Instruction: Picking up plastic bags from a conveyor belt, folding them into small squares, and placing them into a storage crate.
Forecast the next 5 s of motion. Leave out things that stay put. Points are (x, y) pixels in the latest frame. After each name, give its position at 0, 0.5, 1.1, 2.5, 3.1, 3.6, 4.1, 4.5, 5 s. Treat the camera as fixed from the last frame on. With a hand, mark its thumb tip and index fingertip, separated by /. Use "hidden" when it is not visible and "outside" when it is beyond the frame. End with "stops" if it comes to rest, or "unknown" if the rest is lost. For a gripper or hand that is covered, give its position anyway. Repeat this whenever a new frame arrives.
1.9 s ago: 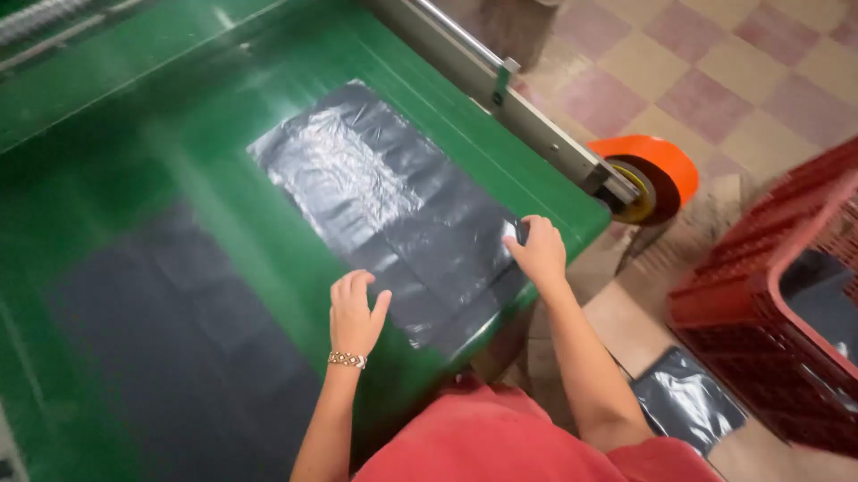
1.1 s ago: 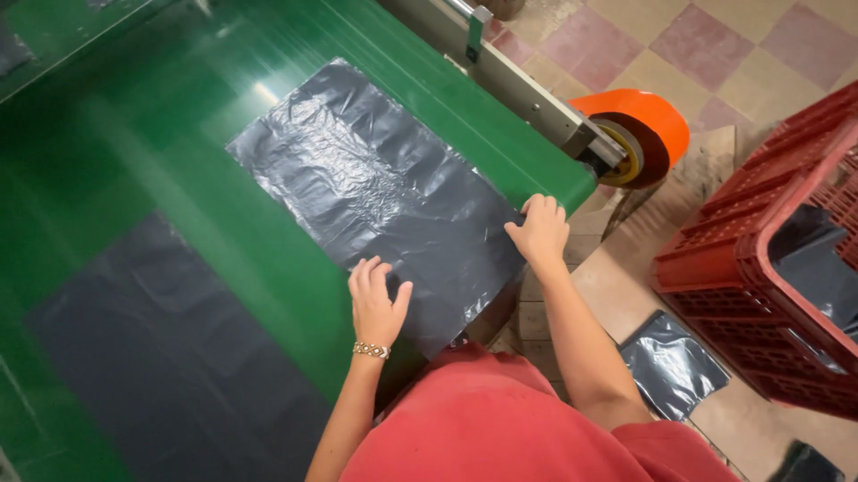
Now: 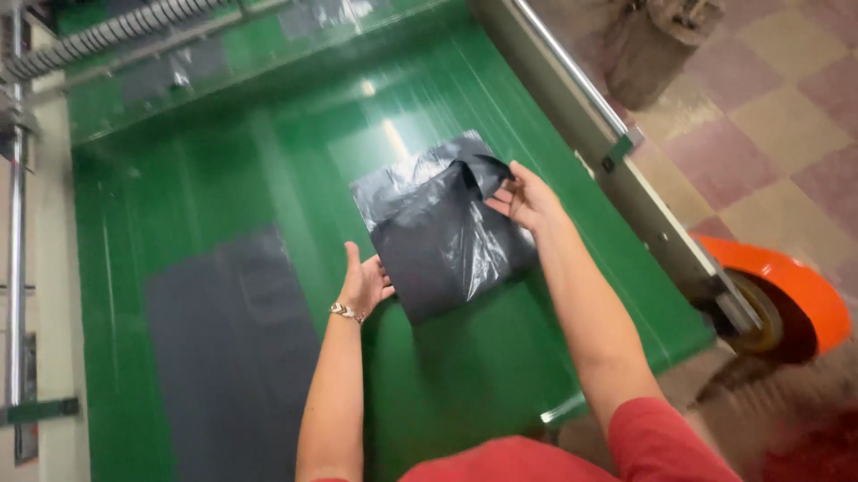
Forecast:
black plastic bag: (445, 230) (441, 214) (442, 197) (467, 230) (488, 255) (491, 253) (481, 251) (480, 261) (480, 261)
black plastic bag: (235, 361) (235, 361) (235, 361) (235, 361) (235, 361) (235, 361) (235, 361) (267, 372) (267, 370)
left hand: (347, 241)/(403, 253) (392, 228)/(379, 227) (468, 232)/(455, 209) (432, 299)/(420, 286) (442, 244)/(463, 274) (461, 258)/(448, 248) (416, 366)/(392, 346) outside outside
right hand: (507, 163)/(501, 172) (478, 172)/(505, 143) (478, 153)/(484, 140) (549, 232)/(541, 230) (514, 302)/(507, 307) (506, 263)/(519, 265) (460, 286)/(444, 255) (403, 446)/(360, 395) outside

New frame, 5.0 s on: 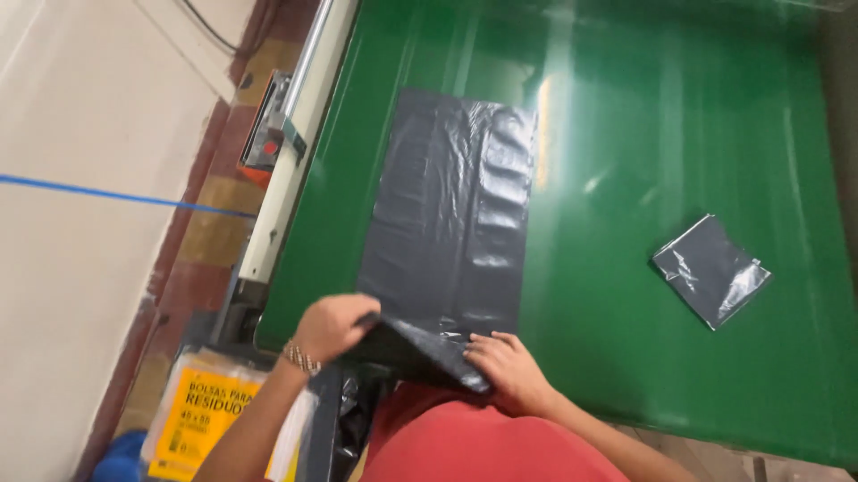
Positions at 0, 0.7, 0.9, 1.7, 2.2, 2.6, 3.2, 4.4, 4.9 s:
black plastic bag: (449, 234) (463, 187) (462, 193) (448, 202) (448, 202) (450, 201) (465, 247) (675, 254) (649, 255)
left hand: (374, 320)/(379, 309) (422, 102)/(415, 99) (421, 104)/(413, 101) (366, 139)/(391, 149) (398, 227)/(398, 208) (401, 218)/(394, 222) (437, 209)/(444, 242) (698, 236)/(680, 230) (681, 241)/(667, 237)
right hand: (476, 385)/(465, 357) (527, 130)/(537, 125) (518, 127)/(533, 105) (501, 220)/(496, 215) (506, 227)/(503, 224) (474, 245)/(469, 217) (482, 283)/(474, 288) (750, 295)/(803, 284) (710, 284)/(748, 270)

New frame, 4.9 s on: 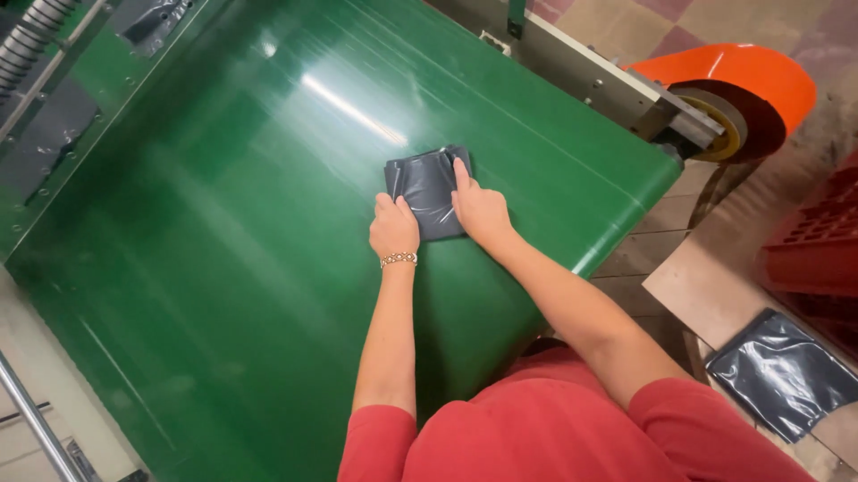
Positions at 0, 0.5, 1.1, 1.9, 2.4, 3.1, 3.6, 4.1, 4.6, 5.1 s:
black plastic bag: (429, 194) (432, 195) (508, 251) (803, 387) (790, 379) (786, 379) hidden hidden hidden hidden
left hand: (401, 199)/(392, 206) (414, 195)/(384, 193) (489, 258)/(485, 239) (613, 370)/(615, 367) (595, 364)/(596, 362) (595, 358)/(589, 357) unknown
right hand: (456, 195)/(458, 160) (453, 196)/(454, 161) (523, 249)/(525, 189) (830, 392)/(833, 396) (795, 380)/outside (708, 363)/(777, 329) unknown

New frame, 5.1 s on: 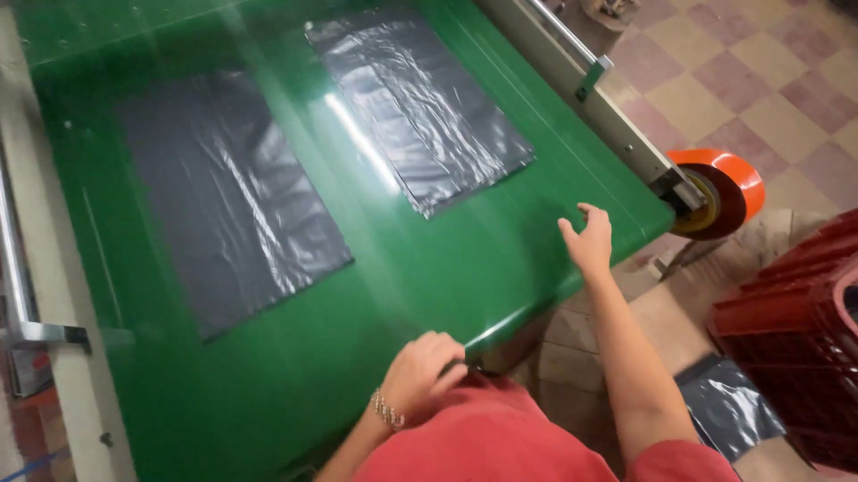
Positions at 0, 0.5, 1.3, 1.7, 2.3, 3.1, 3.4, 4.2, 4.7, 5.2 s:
black plastic bag: (418, 110) (491, 209) (512, 188) (478, 195) (469, 193) (477, 224) (491, 213) (496, 217) (513, 228) (521, 221)
left hand: (465, 364)/(458, 364) (506, 339)/(492, 281) (512, 316)/(510, 314) (411, 184)/(397, 198) (436, 184)/(421, 170) (379, 242)/(396, 238) (448, 231)/(432, 210) (477, 273)/(470, 273) (485, 229)/(470, 237) (502, 224)/(480, 216)
right hand: (562, 220)/(580, 205) (574, 253)/(607, 240) (623, 219)/(606, 208) (524, 150)/(511, 148) (475, 150)/(477, 121) (545, 212)/(538, 207) (530, 211)/(515, 186) (490, 279)/(472, 242) (535, 244)/(529, 250) (571, 238)/(573, 234)

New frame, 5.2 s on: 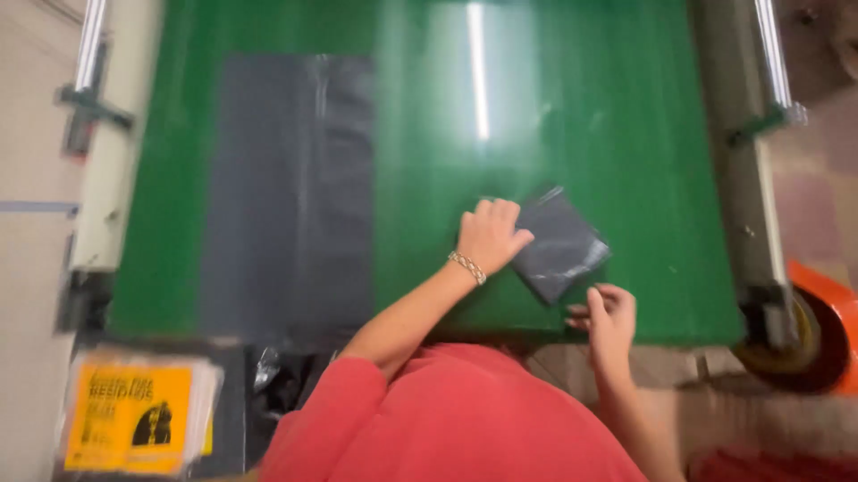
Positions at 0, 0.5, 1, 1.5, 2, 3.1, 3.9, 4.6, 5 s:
black plastic bag: (291, 198) (293, 205) (293, 204) (329, 150) (327, 148) (303, 174) (310, 185) (340, 204) (331, 199)
left hand: (530, 236)/(513, 215) (287, 316)/(271, 289) (200, 248)/(241, 261) (204, 99)/(233, 123) (226, 104)/(205, 84) (281, 148)/(269, 112) (254, 237)/(249, 229) (295, 181)/(281, 185) (301, 185)/(287, 181)
right hand: (593, 291)/(600, 288) (349, 362)/(310, 332) (319, 302)/(320, 301) (340, 66)/(346, 68) (354, 83)/(372, 58) (275, 151)/(274, 117) (252, 239)/(248, 220) (347, 211)/(345, 211) (337, 221)/(351, 217)

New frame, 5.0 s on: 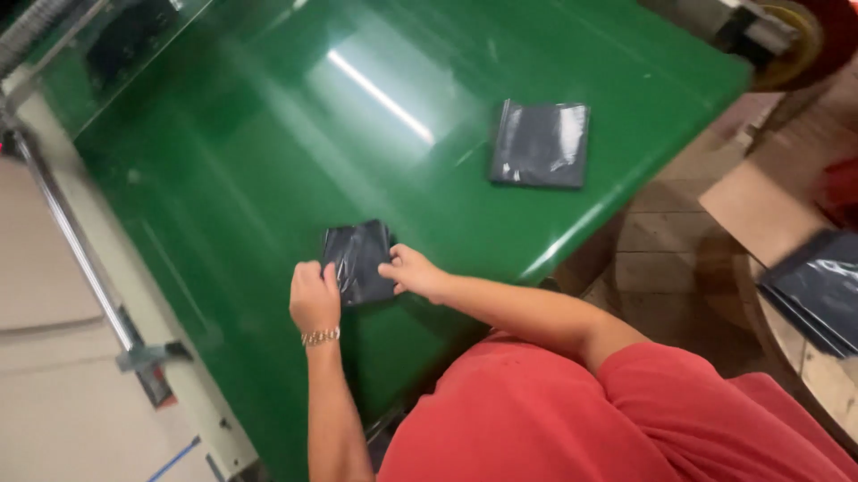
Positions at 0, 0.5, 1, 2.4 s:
black plastic bag: (359, 262) (521, 143) (548, 137) outside
left hand: (331, 262)/(319, 268) (481, 141)/(467, 151) (518, 129)/(499, 135) (696, 202)/(702, 176)
right hand: (378, 267)/(385, 258) (549, 155)/(583, 105) (569, 143)/(597, 98) outside

